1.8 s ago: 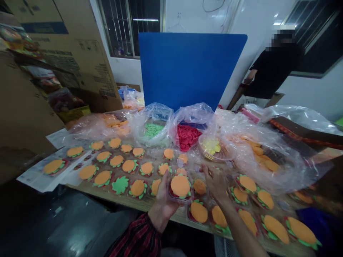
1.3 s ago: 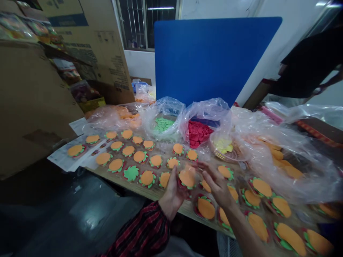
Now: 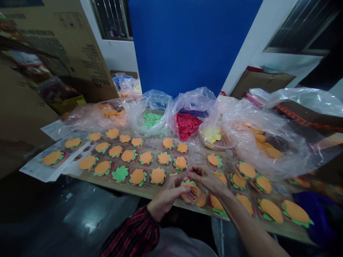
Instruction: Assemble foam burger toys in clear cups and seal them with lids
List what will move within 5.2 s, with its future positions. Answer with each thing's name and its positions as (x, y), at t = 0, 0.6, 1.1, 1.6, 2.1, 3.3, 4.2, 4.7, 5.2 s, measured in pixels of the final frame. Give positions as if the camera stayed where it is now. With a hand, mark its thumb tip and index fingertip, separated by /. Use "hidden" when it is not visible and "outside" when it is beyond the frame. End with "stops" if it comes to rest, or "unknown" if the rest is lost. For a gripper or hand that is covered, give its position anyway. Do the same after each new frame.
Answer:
foam burger in clear lidded cup: (189, 191) (189, 185) (184, 174) (184, 170) (185, 172) (192, 189) (191, 193) (179, 247) (176, 253)
left hand: (192, 189)/(195, 181) (191, 184)/(191, 176) (187, 174)/(184, 167) (186, 171)/(181, 166) (185, 174)/(180, 169) (198, 197)/(195, 177) (185, 179)/(195, 187) (180, 230)/(181, 232) (177, 237)/(174, 244)
right hand: (187, 172)/(189, 177) (196, 172)/(199, 181) (194, 175)/(196, 186) (180, 184)/(181, 191) (178, 186)/(181, 189) (199, 180)/(199, 179) (194, 209)/(187, 177) (187, 230)/(179, 229) (186, 240)/(185, 244)

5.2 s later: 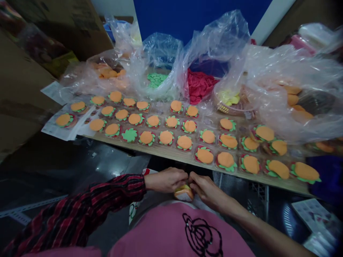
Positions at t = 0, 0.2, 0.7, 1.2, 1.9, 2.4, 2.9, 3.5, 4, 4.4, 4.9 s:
foam burger in clear lidded cup: (183, 193) (183, 194) (183, 191) (207, 166) (237, 156) (234, 155) (236, 157) (242, 150) (248, 148) (243, 150) (248, 149)
left hand: (185, 183)/(182, 188) (185, 184)/(183, 189) (184, 180)/(181, 185) (199, 153)/(200, 158) (243, 153)/(238, 147) (238, 151)/(234, 146) (242, 154)/(237, 148) (243, 147)/(242, 145) (252, 144)/(243, 141) (251, 146)/(241, 140) (257, 146)/(247, 140)
right hand: (193, 185)/(192, 188) (193, 187)/(192, 188) (191, 182)/(191, 184) (206, 178)/(209, 162) outside outside unknown

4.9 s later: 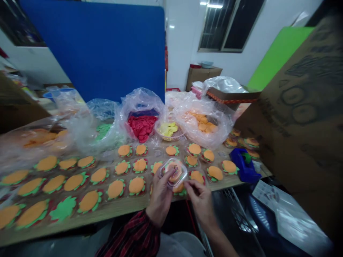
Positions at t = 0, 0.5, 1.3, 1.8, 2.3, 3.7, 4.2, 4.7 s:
foam burger in clear lidded cup: (174, 173) (181, 181) (195, 179) (244, 139) (230, 139) hidden hidden hidden
foam burger in clear lidded cup: (195, 149) (195, 149) (195, 149) (195, 149) (195, 149) (157, 167) (152, 170) (153, 176)
left hand: (174, 169)/(171, 166) (182, 175)/(180, 172) (203, 181)/(197, 171) (189, 164)/(182, 163) (179, 157)/(177, 159) (140, 161)/(152, 155) (136, 163)/(148, 161) (137, 163)/(149, 162)
right hand: (184, 183)/(185, 189) (202, 184)/(200, 187) (198, 193)/(196, 167) (237, 143)/(244, 132) (228, 130)/(232, 128) (155, 179)/(161, 156) (154, 184)/(154, 165) (160, 175)/(156, 169)

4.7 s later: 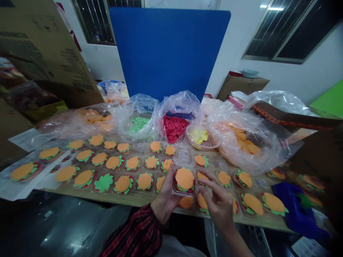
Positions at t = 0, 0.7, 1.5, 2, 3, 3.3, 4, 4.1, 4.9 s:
foam burger in clear lidded cup: (184, 181) (187, 185) (193, 200) (190, 192) (196, 208) (193, 198) (197, 212) (197, 214) (200, 216)
left hand: (175, 164)/(187, 167) (190, 182)/(195, 179) (195, 200)/(196, 191) (194, 195)/(194, 186) (201, 208)/(200, 200) (200, 201)/(197, 191) (205, 217)/(202, 204) (205, 218)/(200, 205) (204, 225)/(204, 205)
right hand: (199, 185)/(195, 178) (203, 189)/(193, 181) (194, 182)/(198, 187) (201, 185)/(204, 194) (195, 187)/(199, 191) (199, 182)/(201, 187) (192, 192)/(196, 196) (193, 191)/(198, 198) (192, 198)/(196, 201)

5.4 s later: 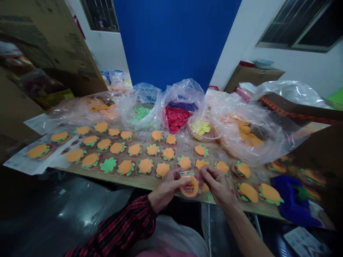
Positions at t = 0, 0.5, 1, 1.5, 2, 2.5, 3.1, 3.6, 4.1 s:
foam burger in clear lidded cup: (189, 185) (183, 202) (174, 237) (173, 242) (175, 208) (209, 184) (213, 176) (212, 173) (206, 172)
right hand: (201, 172)/(199, 173) (181, 211)/(181, 192) (179, 219)/(177, 225) (178, 226)/(180, 231) (185, 200)/(182, 203) (321, 215)/(321, 217) (315, 217)/(319, 223) (290, 218)/(290, 221) (211, 183)/(207, 187)

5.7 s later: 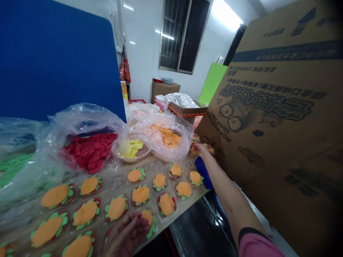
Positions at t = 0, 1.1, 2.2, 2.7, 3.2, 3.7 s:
foam burger in clear lidded cup: (195, 178) (196, 179) (137, 230) (116, 237) (111, 240) (116, 233)
left hand: (137, 220)/(140, 216) (154, 232)/(153, 233) (117, 222)/(142, 214) (95, 225)/(117, 218) (107, 234)/(112, 223) (106, 232)/(113, 223)
right hand: (193, 140)/(192, 141) (187, 170)/(189, 166) (141, 185)/(143, 186) (131, 216)/(119, 204) (134, 243)/(118, 233) (127, 227)/(131, 215)

